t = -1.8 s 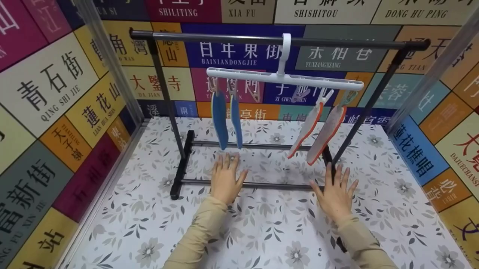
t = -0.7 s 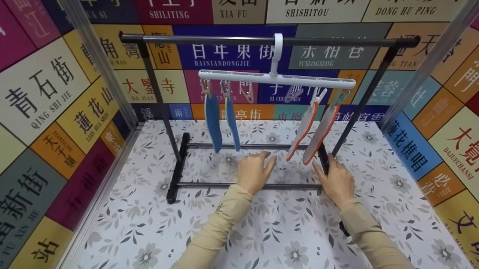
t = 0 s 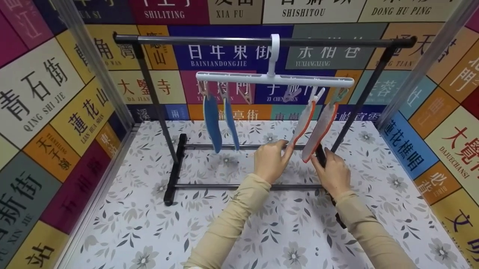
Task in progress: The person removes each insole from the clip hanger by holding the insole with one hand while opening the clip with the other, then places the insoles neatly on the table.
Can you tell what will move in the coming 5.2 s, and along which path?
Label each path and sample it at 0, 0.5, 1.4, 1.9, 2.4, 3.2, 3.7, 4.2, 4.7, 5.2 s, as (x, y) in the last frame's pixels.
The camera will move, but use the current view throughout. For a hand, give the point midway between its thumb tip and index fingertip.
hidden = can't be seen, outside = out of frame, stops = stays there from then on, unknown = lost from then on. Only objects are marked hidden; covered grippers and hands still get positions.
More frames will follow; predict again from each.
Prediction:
orange and gray insole: (320, 132) (320, 132) (326, 130) (329, 131) (329, 143) (329, 145) (328, 150) (328, 152) (327, 165) (328, 168)
left hand: (294, 141) (304, 138) (319, 131) (324, 130) (332, 120) (343, 102) (345, 109) stops
right hand: (323, 149) (317, 147) (321, 150) (324, 155) (328, 160) (328, 162) (328, 165) (329, 165) (338, 170) (347, 175)

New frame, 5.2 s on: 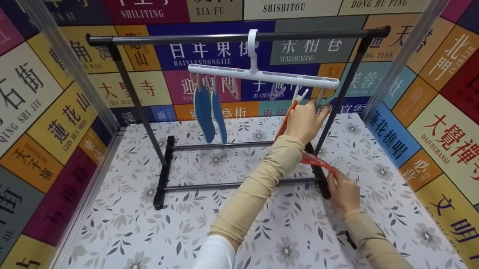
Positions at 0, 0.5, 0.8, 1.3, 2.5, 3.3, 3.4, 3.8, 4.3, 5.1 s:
orange and gray insole: (316, 161) (324, 162) (329, 164) (335, 168) (347, 176) (349, 173) (346, 171) (340, 166) (331, 161) (327, 158)
left hand: (328, 104) (325, 107) (325, 116) (321, 133) (274, 153) (263, 157) (263, 157) (264, 157) (261, 159) (257, 160)
right hand: (334, 168) (343, 174) (347, 175) (352, 178) (371, 190) (371, 186) (368, 183) (357, 178) (343, 176) (336, 173)

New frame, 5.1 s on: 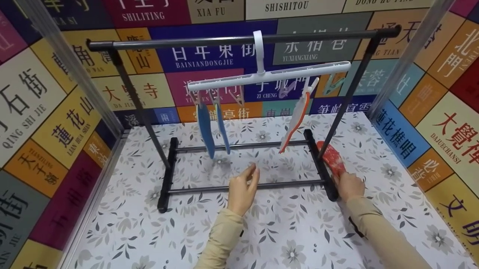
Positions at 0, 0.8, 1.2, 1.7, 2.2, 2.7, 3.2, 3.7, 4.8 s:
orange and gray insole: (333, 161) (334, 161) (340, 169) stops
orange and gray insole: (296, 120) (296, 120) (296, 120) (296, 120) (296, 120) (296, 120) (296, 120) (304, 122) (313, 133)
left hand: (261, 163) (260, 163) (262, 156) (266, 138) (280, 123) (289, 111) (299, 102) (309, 95) (323, 94)
right hand: (342, 174) (346, 173) (335, 164) (314, 151) (302, 147) (297, 143) (292, 141) (291, 143) (303, 153)

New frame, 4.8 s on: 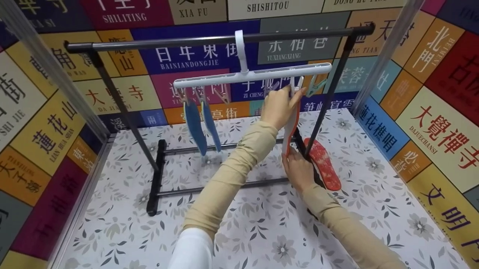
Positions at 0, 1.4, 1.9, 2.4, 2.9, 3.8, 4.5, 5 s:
orange and gray insole: (291, 127) (292, 141) (284, 158) (278, 167) (282, 168) (293, 166) (300, 166) (308, 167)
left hand: (305, 91) (297, 92) (302, 92) (297, 95) (286, 102) (260, 127) (255, 134) (252, 136)
right hand: (289, 150) (297, 162) (305, 169) (307, 168) (311, 166) (322, 169) (333, 178) (341, 186)

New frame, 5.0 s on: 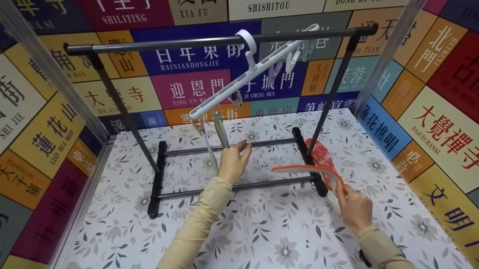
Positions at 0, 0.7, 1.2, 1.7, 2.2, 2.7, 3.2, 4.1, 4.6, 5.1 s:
orange and gray insole: (312, 170) (333, 171) (352, 169) (362, 168) (345, 157) (333, 154) (325, 159) (322, 158) (322, 163) (322, 163)
left hand: (254, 138) (254, 140) (253, 143) (252, 145) (250, 147) (249, 148) (247, 150) (245, 151) (241, 151) (223, 142)
right hand: (344, 187) (363, 198) (377, 198) (381, 192) (368, 176) (350, 164) (338, 173) (334, 173) (321, 165) (284, 161)

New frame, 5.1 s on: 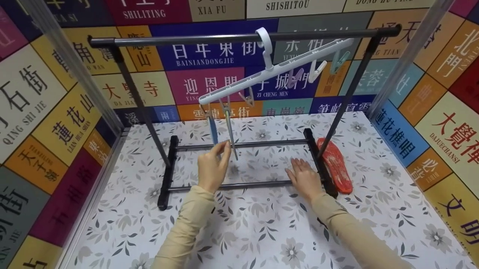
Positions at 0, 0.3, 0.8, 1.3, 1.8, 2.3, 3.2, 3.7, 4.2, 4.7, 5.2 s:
blue and green insole: (231, 132) (231, 132) (231, 132) (231, 132) (231, 131) (231, 138) (234, 144) (240, 147) (263, 145) (268, 147) (280, 148)
left hand: (235, 139) (226, 131) (220, 121) (218, 108) (224, 102) (232, 104) (233, 105) (233, 105) (235, 107) (234, 108) (227, 106)
right hand: (294, 162) (278, 160) (257, 153) (242, 143) (242, 140) (240, 146) (246, 156) (255, 159) (278, 160) (288, 161) (297, 162)

